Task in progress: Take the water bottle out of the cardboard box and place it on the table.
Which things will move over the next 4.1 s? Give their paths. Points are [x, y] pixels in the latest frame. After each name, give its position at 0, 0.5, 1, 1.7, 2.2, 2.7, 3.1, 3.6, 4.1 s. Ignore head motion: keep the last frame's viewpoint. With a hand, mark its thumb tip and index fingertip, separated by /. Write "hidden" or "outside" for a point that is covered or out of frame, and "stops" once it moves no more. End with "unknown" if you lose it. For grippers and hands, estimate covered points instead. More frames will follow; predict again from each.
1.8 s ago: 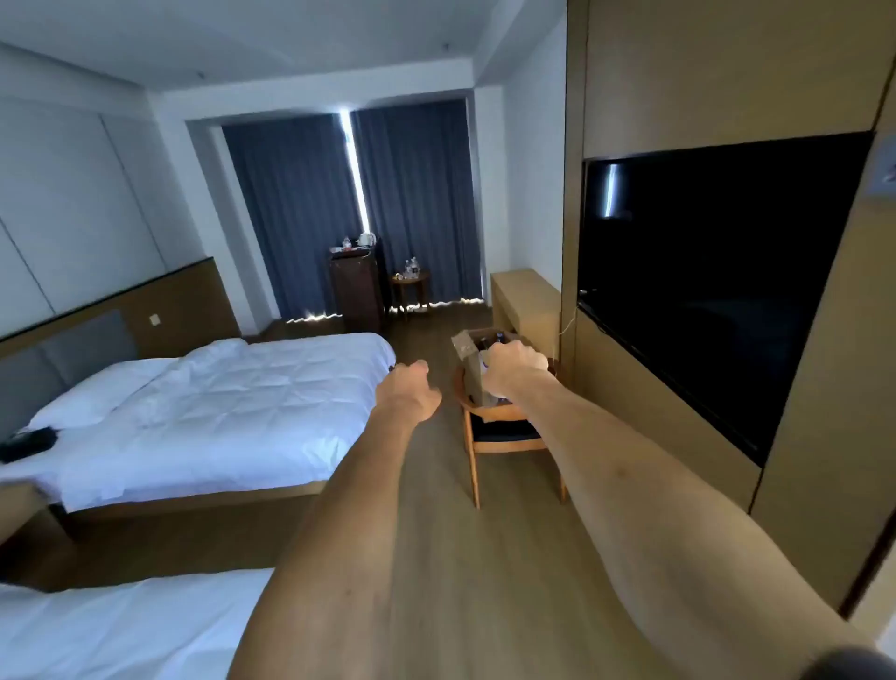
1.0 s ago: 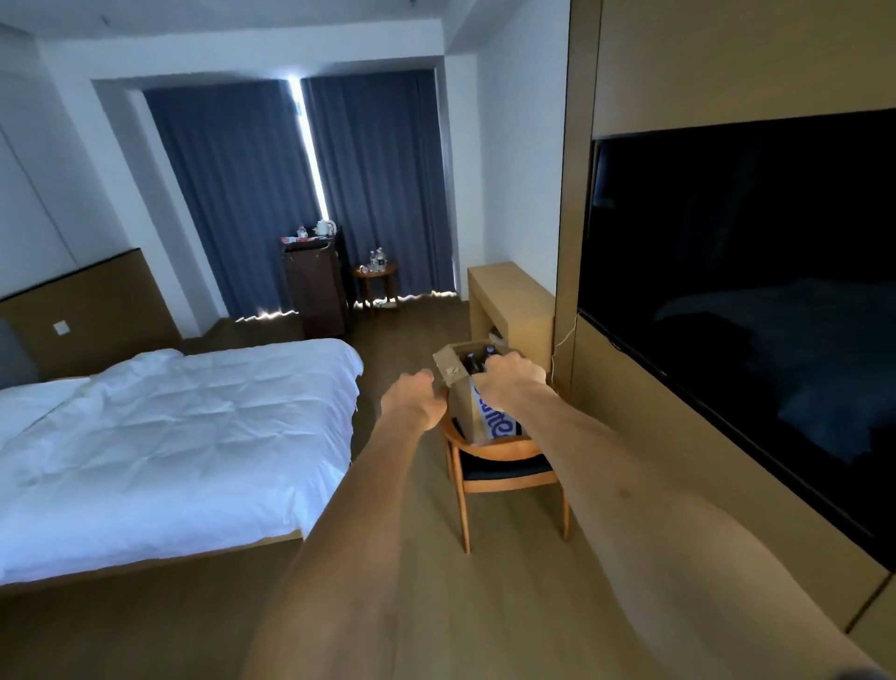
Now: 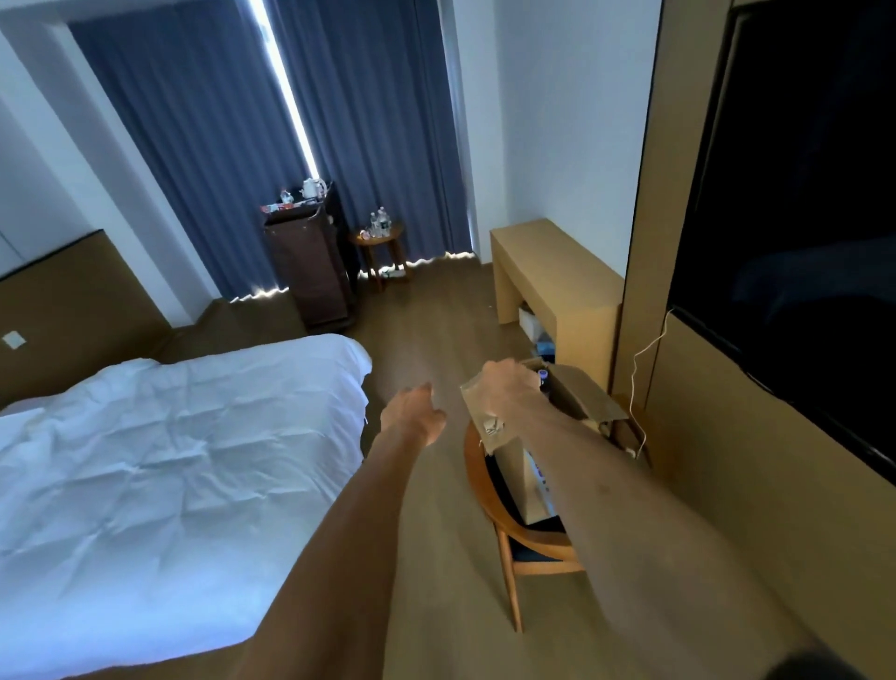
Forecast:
clear water bottle with blue cap: [542, 380] [542, 380] [542, 380] [537, 370] [533, 363] [484, 301] [407, 260] [395, 221] [427, 215]
left hand: [440, 408]/[430, 390] [457, 367]/[453, 359] [471, 369]/[468, 364] [491, 359]/[490, 355] [482, 344]/[482, 339] [431, 303]/[433, 297] [398, 276]/[392, 260] [397, 235]/[396, 230] [427, 217]/[426, 218]
right hand: [493, 397]/[495, 386] [499, 363]/[505, 358] [520, 366]/[525, 363] [539, 361]/[537, 364] [525, 341]/[533, 337] [467, 265]/[480, 260] [394, 229]/[403, 228] [385, 189]/[393, 191] [422, 181]/[428, 184]

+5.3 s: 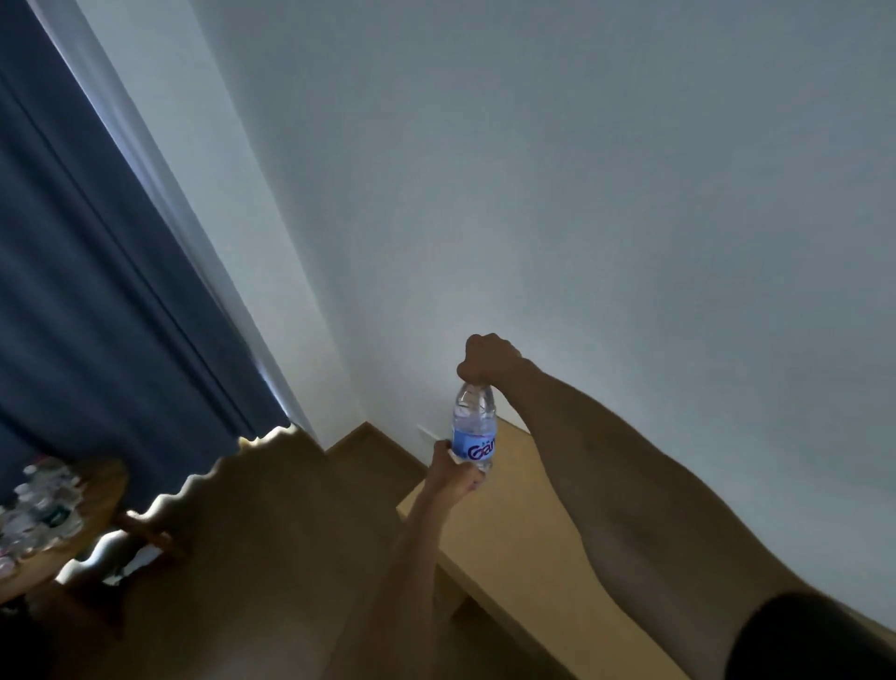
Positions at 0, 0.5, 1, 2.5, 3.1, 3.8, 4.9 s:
clear water bottle with blue cap: [475, 425] [497, 393] [498, 400] [500, 413] stops
left hand: [482, 477]/[465, 447] [488, 413]/[482, 404] [487, 401]/[483, 397] [485, 409]/[487, 407] [479, 414]/[481, 417] [642, 495]/[656, 491] unknown
right hand: [469, 371]/[473, 360] [499, 353]/[497, 353] [491, 368]/[496, 360] [493, 380]/[494, 380] [512, 384]/[515, 384] [693, 525]/[700, 525] unknown

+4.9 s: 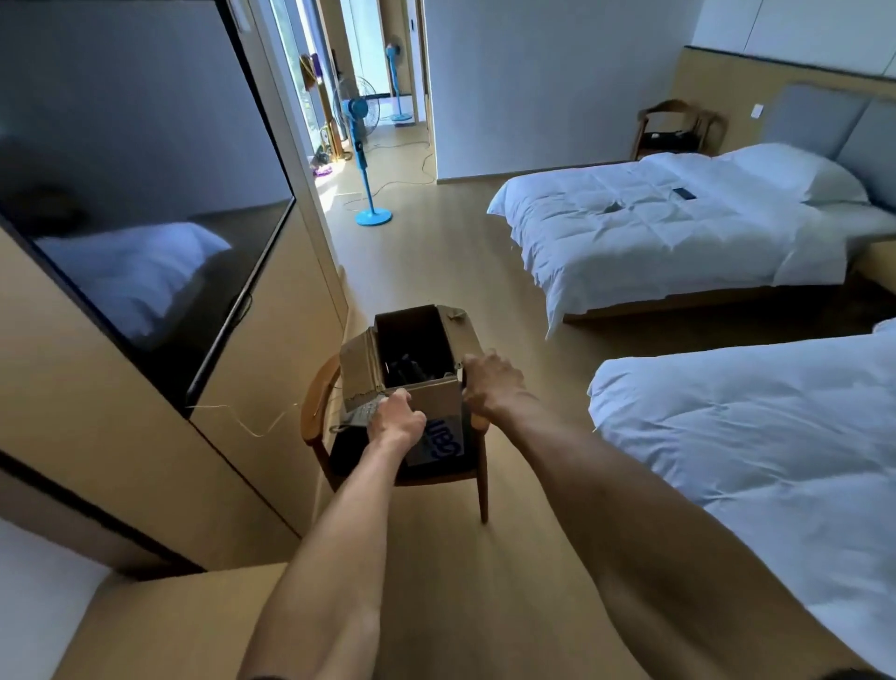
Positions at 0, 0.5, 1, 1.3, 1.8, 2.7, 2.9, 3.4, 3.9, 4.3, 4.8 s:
clear water bottle with blue cap: hidden hidden [418, 371] [416, 367] [401, 349] [336, 261] [283, 264] [160, 424] outside hidden hidden
left hand: [418, 411]/[408, 396] [396, 345]/[391, 337] [413, 358]/[407, 361] [426, 376]/[411, 377] [403, 338]/[393, 346] [312, 272]/[315, 268] [322, 306]/[307, 298] [196, 445]/[220, 454] outside unknown
right hand: [466, 384]/[467, 371] [431, 310]/[430, 305] [407, 303]/[408, 303] [406, 305]/[407, 306] [393, 296]/[394, 297] [309, 251]/[330, 253] [252, 240]/[283, 248] [83, 357]/[85, 382] unknown

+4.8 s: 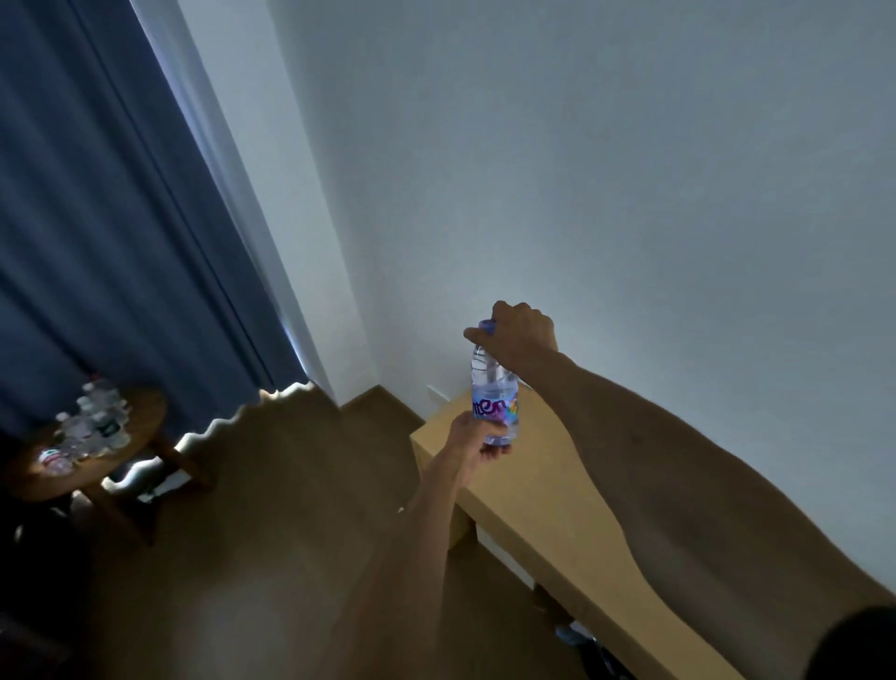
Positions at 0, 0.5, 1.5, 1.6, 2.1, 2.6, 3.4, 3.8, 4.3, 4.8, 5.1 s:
clear water bottle with blue cap: [494, 388] [476, 348] [514, 357] [515, 357] [515, 361] [515, 362] [518, 366] [518, 366] [518, 366] hidden hidden
left hand: [510, 435]/[506, 422] [465, 377]/[466, 370] [495, 327]/[497, 324] [500, 329]/[502, 328] [502, 333]/[501, 335] [504, 334]/[504, 335] [489, 342]/[488, 341] [495, 350]/[494, 354] [566, 366]/[573, 368] [770, 599]/[754, 592] outside
right hand: [474, 327]/[499, 326] [474, 300]/[484, 300] [518, 337]/[520, 335] [519, 339]/[521, 337] [522, 341]/[522, 342] [523, 337]/[521, 338] [521, 353]/[526, 354] [527, 338]/[531, 339] [603, 351]/[603, 351] outside outside

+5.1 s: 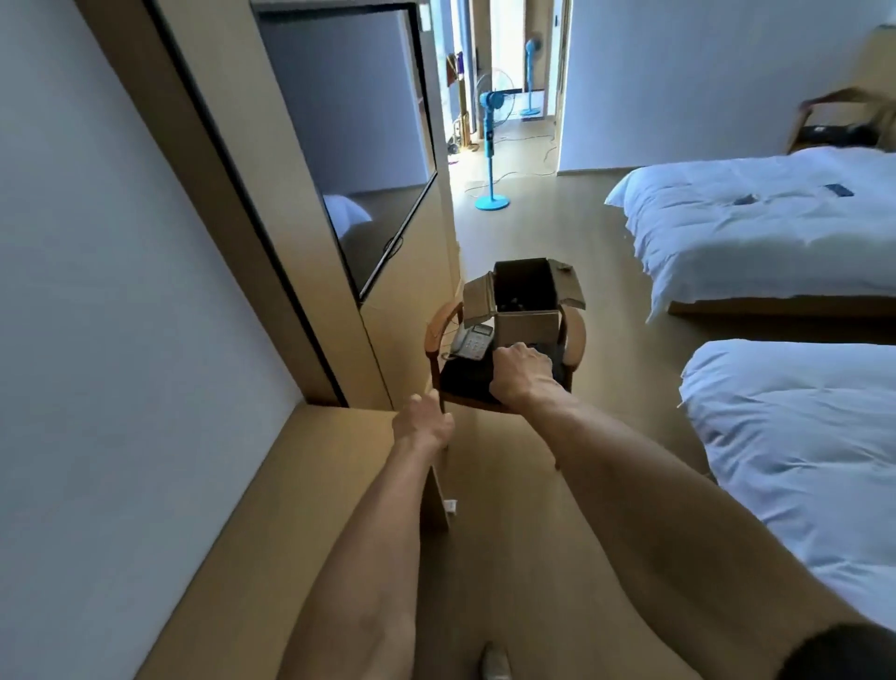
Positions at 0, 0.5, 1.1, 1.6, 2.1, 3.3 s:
left hand: [448, 410]/[439, 404] [512, 308]/[507, 305] [524, 261]/[520, 257] [526, 271]/[524, 271] [520, 280]/[518, 281] [521, 257]/[520, 255]
right hand: [498, 376]/[500, 368] [564, 289]/[565, 283] [558, 241]/[559, 240] [552, 245]/[551, 248] [534, 272]/[535, 276] [520, 261]/[518, 260]

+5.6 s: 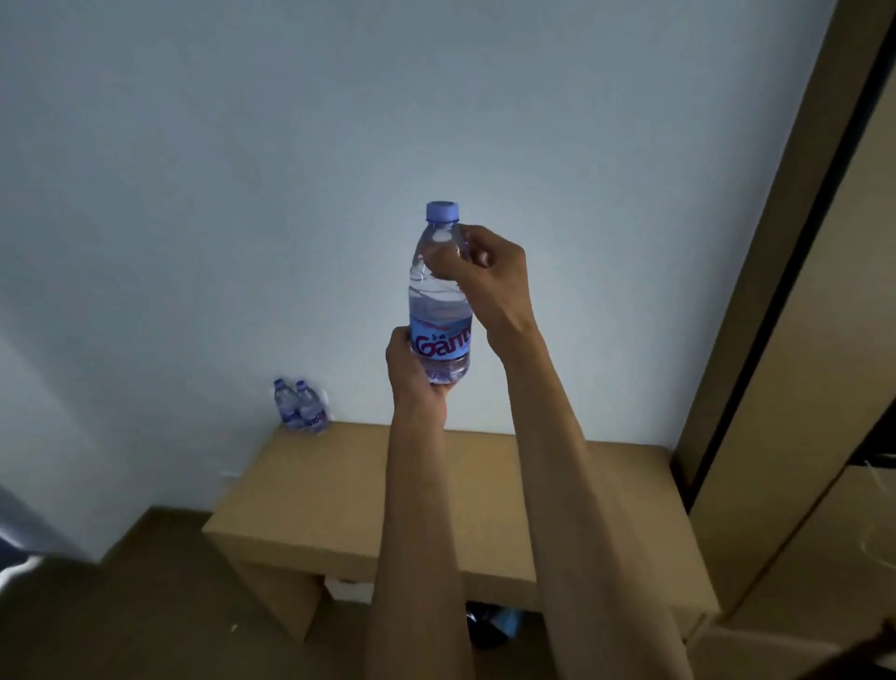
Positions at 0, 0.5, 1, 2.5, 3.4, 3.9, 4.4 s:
clear water bottle with blue cap: [441, 297] [465, 348] [493, 362] [525, 398] [541, 399] [535, 391] [486, 395]
right hand: [436, 254]/[443, 256] [460, 322]/[460, 292] [492, 304]/[485, 312] [531, 331]/[526, 331] [540, 310]/[529, 320] [538, 323]/[529, 308] [487, 332]/[479, 325]

